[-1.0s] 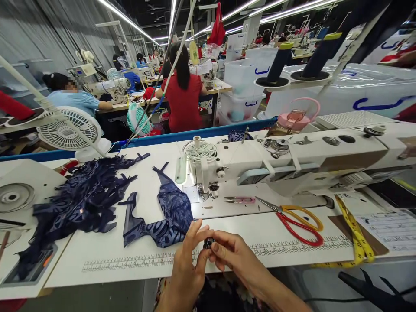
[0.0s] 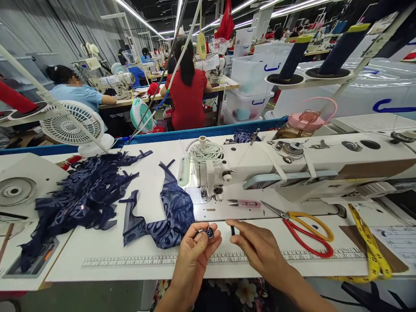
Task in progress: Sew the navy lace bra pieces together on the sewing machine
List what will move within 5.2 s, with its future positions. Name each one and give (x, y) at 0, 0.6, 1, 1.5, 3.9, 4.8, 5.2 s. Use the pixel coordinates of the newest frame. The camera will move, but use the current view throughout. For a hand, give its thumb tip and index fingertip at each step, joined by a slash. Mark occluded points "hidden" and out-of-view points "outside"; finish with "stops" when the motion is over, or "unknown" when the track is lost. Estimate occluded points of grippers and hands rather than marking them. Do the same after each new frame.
metal bobbin case: (209, 232) (213, 232) (216, 237) (219, 239) hidden hidden hidden
small bobbin with dark thread: (233, 230) (218, 230) hidden hidden hidden hidden hidden
left hand: (208, 232)/(209, 227) (214, 229)/(215, 225) (219, 233)/(219, 231) (221, 239)/(217, 232) unknown
right hand: (233, 237)/(224, 222) (223, 235)/(215, 227) (228, 226)/(229, 234) (227, 226)/(231, 235) (236, 226)/(241, 236) (194, 206)/(187, 210) (199, 210)/(191, 216)

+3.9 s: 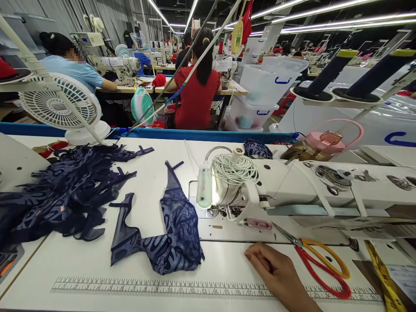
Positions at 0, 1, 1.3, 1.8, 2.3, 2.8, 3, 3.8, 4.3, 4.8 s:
navy lace bra piece: (177, 237) (179, 234) (181, 241) (184, 255) (190, 260) (181, 259) (184, 265) (185, 268) stops
right hand: (247, 253)/(251, 263) (200, 222)/(191, 226) (206, 228)/(196, 234) (211, 235)/(210, 245) (235, 230)/(228, 232) (205, 243)/(212, 251) (214, 241)/(222, 254) (212, 245)/(214, 250) (213, 241)/(212, 247) (212, 239)/(211, 246)

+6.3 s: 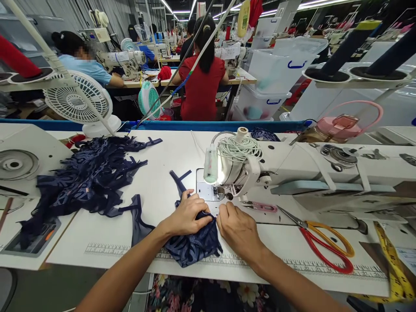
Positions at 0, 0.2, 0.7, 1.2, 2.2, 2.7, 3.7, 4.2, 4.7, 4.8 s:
navy lace bra piece: (193, 240) (194, 240) (194, 241) (199, 237) (206, 223) (202, 227) (202, 227) (204, 225) (203, 229) (203, 230)
left hand: (211, 218)/(206, 218) (209, 217)/(206, 218) (211, 218)/(208, 214) (210, 206)/(207, 207) (210, 213)/(217, 204) (202, 217)/(211, 208) (205, 216)/(210, 209) (206, 213)/(212, 206) (205, 216)/(210, 209) (205, 217)/(209, 209)
right hand: (224, 212)/(222, 218) (217, 216)/(217, 224) (282, 210)/(274, 210) (212, 215)/(218, 225) (226, 211)/(218, 209) (223, 215)/(214, 210) (229, 201)/(222, 198) (228, 198)/(223, 199) (224, 200)/(221, 204) (224, 200)/(219, 201)

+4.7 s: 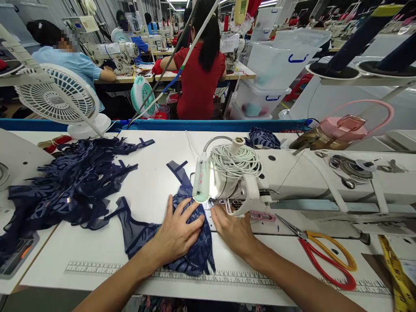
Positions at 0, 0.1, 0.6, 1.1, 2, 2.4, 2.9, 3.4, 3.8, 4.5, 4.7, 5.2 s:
navy lace bra piece: (195, 243) (195, 243) (194, 235) (195, 228) (194, 210) (195, 211) (196, 212) (199, 207) (199, 206) (190, 209) stops
left hand: (198, 228)/(204, 219) (198, 229)/(203, 219) (203, 220)/(209, 216) (206, 213)/(209, 213) (212, 239)/(208, 231) (202, 238)/(202, 239) (209, 216)/(203, 208) (197, 214)/(200, 224) (196, 218)/(210, 217) (198, 217)/(211, 213) (200, 211)/(208, 212) (208, 217)/(213, 217)
right hand: (219, 210)/(215, 213) (218, 210)/(213, 210) (223, 229)/(212, 226) (228, 225)/(212, 218) (233, 232)/(220, 231) (216, 248)/(210, 239) (210, 245)/(210, 239) (214, 235)/(211, 239) (219, 239)/(213, 243) (228, 236)/(215, 239) (230, 232)/(213, 229) (232, 238)/(213, 230)

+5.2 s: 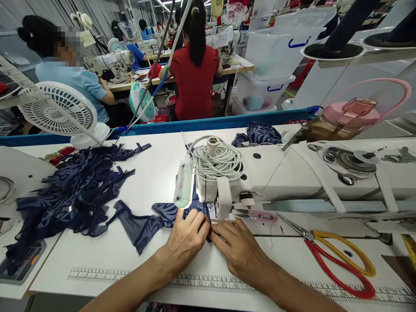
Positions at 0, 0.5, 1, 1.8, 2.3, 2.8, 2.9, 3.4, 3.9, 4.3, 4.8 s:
navy lace bra piece: (182, 211) (171, 209) (169, 206) (168, 202) (169, 196) (177, 204) (181, 206) (165, 208) stops
left hand: (201, 220)/(207, 219) (197, 211)/(203, 213) (196, 216)/(205, 214) (195, 212)/(204, 206) (196, 212)/(195, 211) (153, 213)/(163, 198) (169, 224)/(174, 204) (202, 208)/(203, 208) (196, 211)/(202, 213) (198, 212)/(207, 212) (197, 208)/(203, 213)
right hand: (228, 241)/(208, 233) (229, 235)/(207, 220) (226, 237)/(207, 227) (222, 222)/(209, 215) (213, 212)/(206, 214) (209, 205)/(209, 210) (209, 205)/(208, 210) (212, 207)/(210, 210) (212, 223)/(205, 214) (216, 224)/(205, 215) (217, 220)/(206, 211)

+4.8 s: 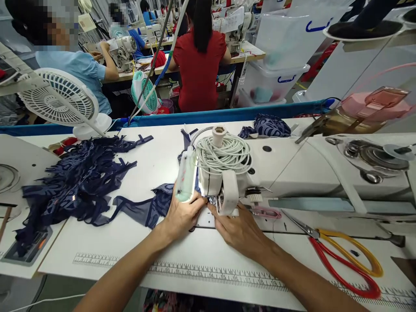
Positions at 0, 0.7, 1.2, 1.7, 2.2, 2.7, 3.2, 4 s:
navy lace bra piece: (166, 198) (166, 200) (166, 201) (166, 197) (166, 196) (165, 199) (158, 201) (155, 228)
left hand: (199, 202)/(204, 207) (199, 199)/(204, 203) (196, 208)/(207, 206) (194, 206)/(206, 207) (189, 202)/(204, 199) (199, 202)/(201, 203) (155, 204)/(161, 210) (145, 239)/(146, 238)
right hand: (218, 215)/(207, 205) (218, 215)/(208, 205) (221, 209)/(208, 202) (220, 210)/(210, 206) (235, 206)/(229, 213) (231, 206)/(227, 213) (216, 221)/(208, 219) (175, 236)/(169, 224)

